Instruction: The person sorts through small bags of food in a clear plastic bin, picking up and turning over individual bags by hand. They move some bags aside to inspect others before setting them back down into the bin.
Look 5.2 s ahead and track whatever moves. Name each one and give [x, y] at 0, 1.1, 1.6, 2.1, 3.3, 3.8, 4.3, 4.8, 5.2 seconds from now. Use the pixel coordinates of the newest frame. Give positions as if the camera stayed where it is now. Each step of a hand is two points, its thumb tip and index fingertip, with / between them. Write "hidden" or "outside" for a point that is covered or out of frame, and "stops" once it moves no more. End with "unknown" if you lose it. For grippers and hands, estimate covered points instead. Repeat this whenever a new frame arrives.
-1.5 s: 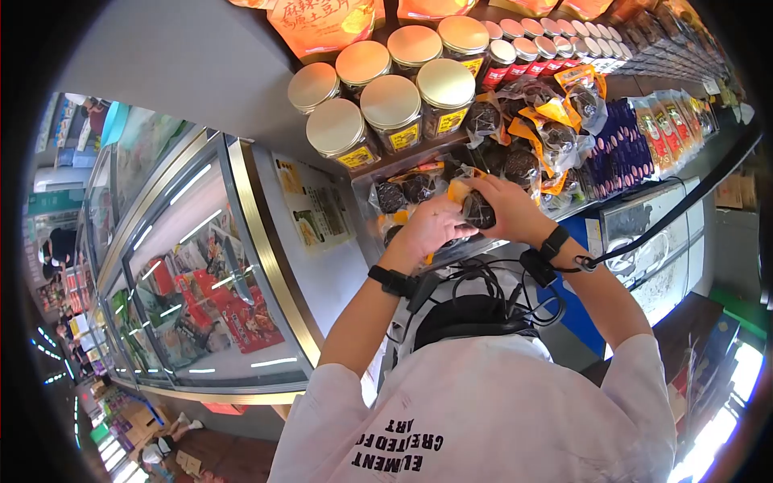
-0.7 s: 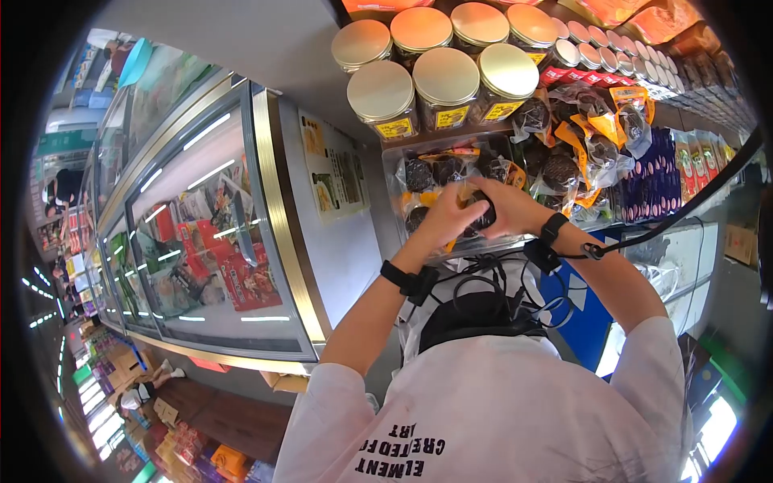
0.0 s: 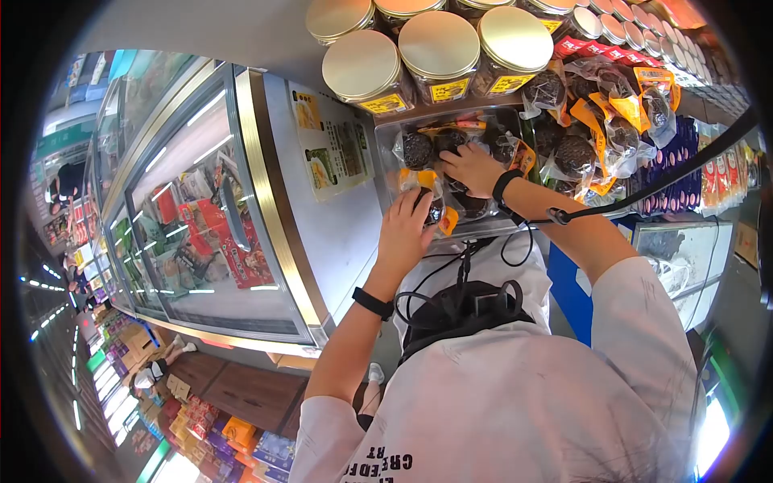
clear and orange bag of dark round food: [472, 205] [472, 205] [472, 205] [476, 199] [497, 216] [496, 192] [501, 174] [499, 181] [508, 167]
clear and orange bag of dark round food: [430, 209] [429, 209] [431, 208] [429, 209] [428, 209] [424, 206] [421, 203] stops
left hand: [433, 227]/[430, 194] [433, 227]/[427, 196] [433, 228]/[426, 196] [435, 227]/[426, 195] [429, 231]/[427, 198] [494, 226]/[498, 183] [464, 167]/[477, 163] [470, 158]/[475, 160] [477, 187]/[480, 174]
right hand: [469, 187]/[445, 167] [464, 183]/[454, 166] [472, 183]/[466, 166] [486, 217]/[496, 215] [514, 211]/[521, 211] [515, 183]/[520, 190] [494, 203]/[513, 168] [497, 214]/[504, 173] [511, 178]/[502, 155]

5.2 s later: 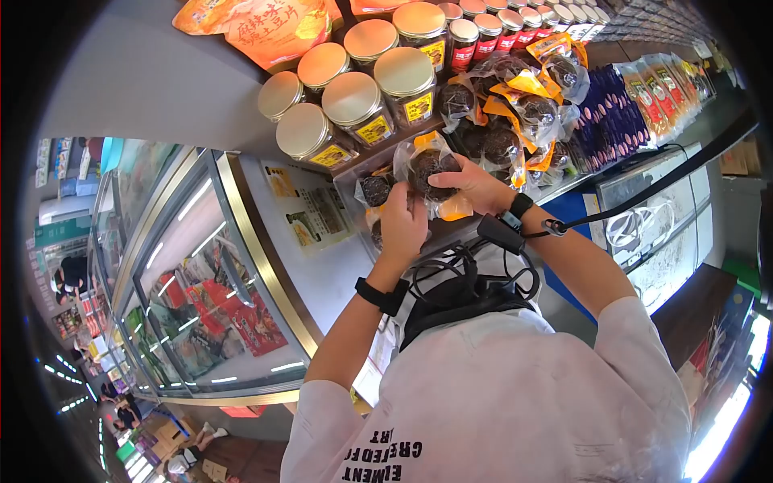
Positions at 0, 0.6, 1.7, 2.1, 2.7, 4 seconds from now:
clear and orange bag of dark round food: [432, 171] [422, 212] [443, 219] [435, 223] [435, 223] [417, 223]
left hand: [415, 196]/[413, 185] [406, 193]/[424, 190] [434, 222]/[430, 220] [423, 222]/[422, 203] [402, 242]/[389, 212] [400, 242]/[387, 214]
right hand: [432, 177]/[424, 164] [442, 233]/[426, 202] [438, 213]/[448, 201] [438, 216]/[431, 178] [436, 213]/[422, 177] [428, 224]/[421, 217]

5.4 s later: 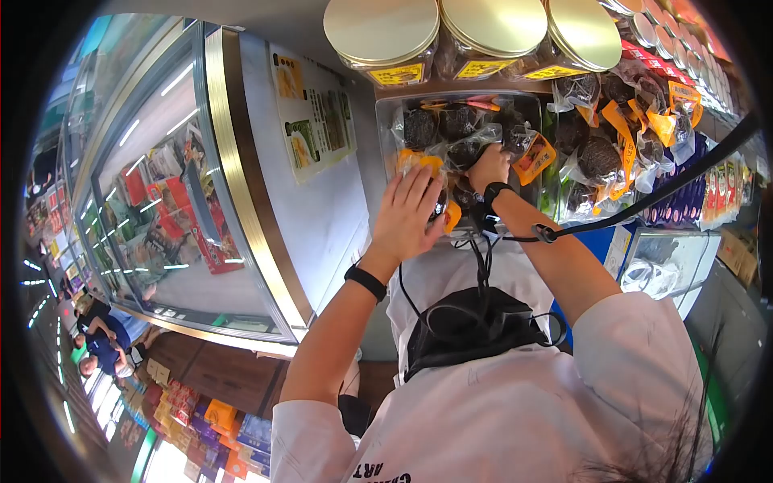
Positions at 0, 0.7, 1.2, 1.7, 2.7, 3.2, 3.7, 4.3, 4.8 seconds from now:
clear and orange bag of dark round food: [521, 142] [521, 142] [521, 142] [521, 142] [521, 142] [521, 142] [528, 133] [528, 135] [570, 176]
right hand: [465, 170]/[497, 152] [466, 169]/[459, 148] [463, 163]/[466, 154] [474, 183]/[468, 155] [476, 198]/[463, 185] [490, 184]/[485, 167] [510, 148]/[517, 120] [526, 149]/[528, 142] [601, 191]/[603, 189]

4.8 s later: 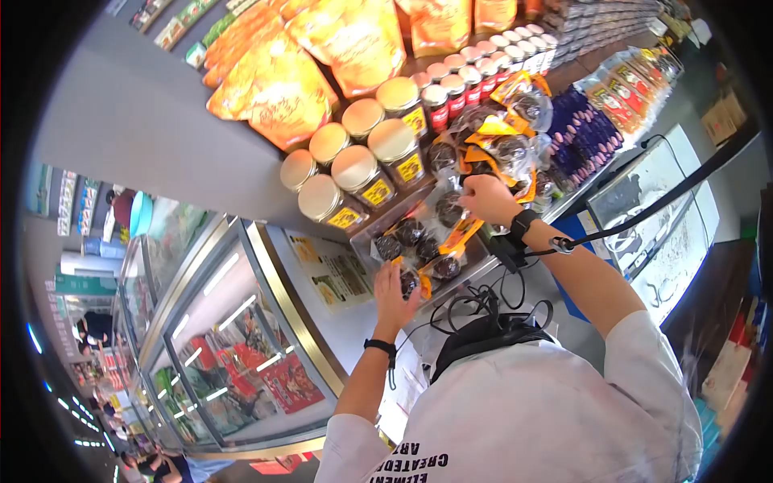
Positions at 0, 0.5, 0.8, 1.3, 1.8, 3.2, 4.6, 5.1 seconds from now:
clear and orange bag of dark round food: [453, 210] [499, 271] [521, 291] [451, 232] [437, 207] [437, 212] stops
left hand: [416, 288]/[397, 264] [512, 294]/[481, 232] [536, 312]/[507, 255] [469, 236]/[440, 232] [454, 210]/[421, 207] [439, 222]/[436, 206] [424, 284]/[391, 281] [424, 277]/[389, 273]
right hand: [465, 201]/[470, 199] [517, 270]/[523, 266] [536, 287]/[539, 287] [479, 252]/[469, 228] [594, 221]/[590, 216] [603, 233]/[600, 232] [512, 131]/[508, 118] [587, 147]/[584, 139]

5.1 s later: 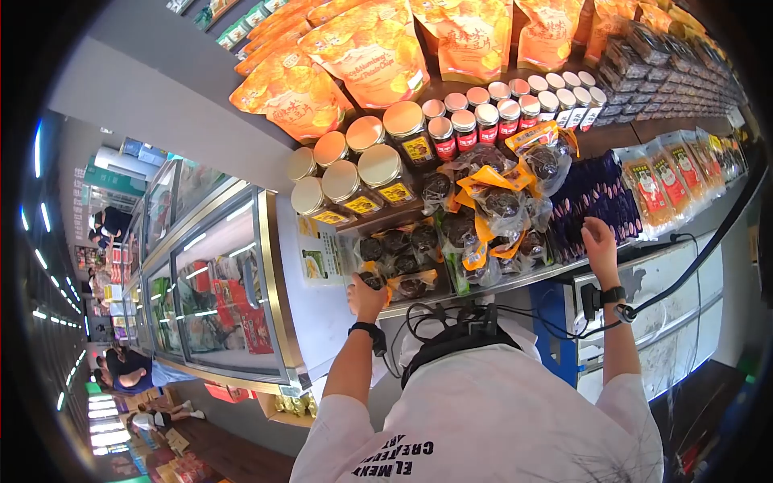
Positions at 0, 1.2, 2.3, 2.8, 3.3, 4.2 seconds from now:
clear and orange bag of dark round food: [412, 286] [432, 269] [435, 274] [438, 278] [427, 273] [427, 273]
left hand: [384, 289]/[356, 274] [436, 282]/[421, 255] [424, 281]/[424, 262] [430, 276]/[426, 262] [419, 280]/[415, 265] [369, 301]/[380, 280]
right hand: [584, 230]/[586, 219] [589, 300]/[590, 294] [565, 337]/[565, 333] [551, 348]/[552, 343] [537, 354]/[539, 350] [539, 319]/[539, 315]

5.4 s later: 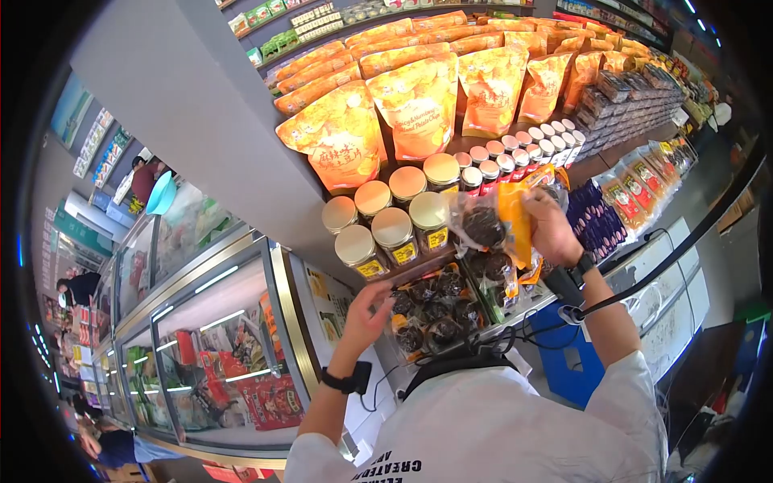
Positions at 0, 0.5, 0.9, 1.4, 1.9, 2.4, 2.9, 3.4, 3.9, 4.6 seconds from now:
clear and orange bag of dark round food: [489, 225] [442, 279] [432, 269] [453, 263] [443, 284] [422, 296] [402, 297] [400, 301] [405, 298] [399, 303]
left hand: [390, 303]/[385, 285] [420, 295]/[418, 273] [418, 276]/[412, 262] [448, 284]/[454, 270] [456, 303]/[430, 262] [423, 314]/[412, 279] [398, 303]/[410, 289] [408, 319]/[409, 292] [409, 311]/[407, 288] [358, 348]/[354, 337]
right hand: [525, 193]/[523, 199] [462, 243]/[464, 249] [440, 259]/[439, 261] [445, 268]/[457, 241] [456, 272]/[444, 277] [467, 293]/[463, 286] [570, 268]/[565, 264] [600, 296]/[595, 293] [578, 267]/[572, 266] [528, 244]/[529, 239]

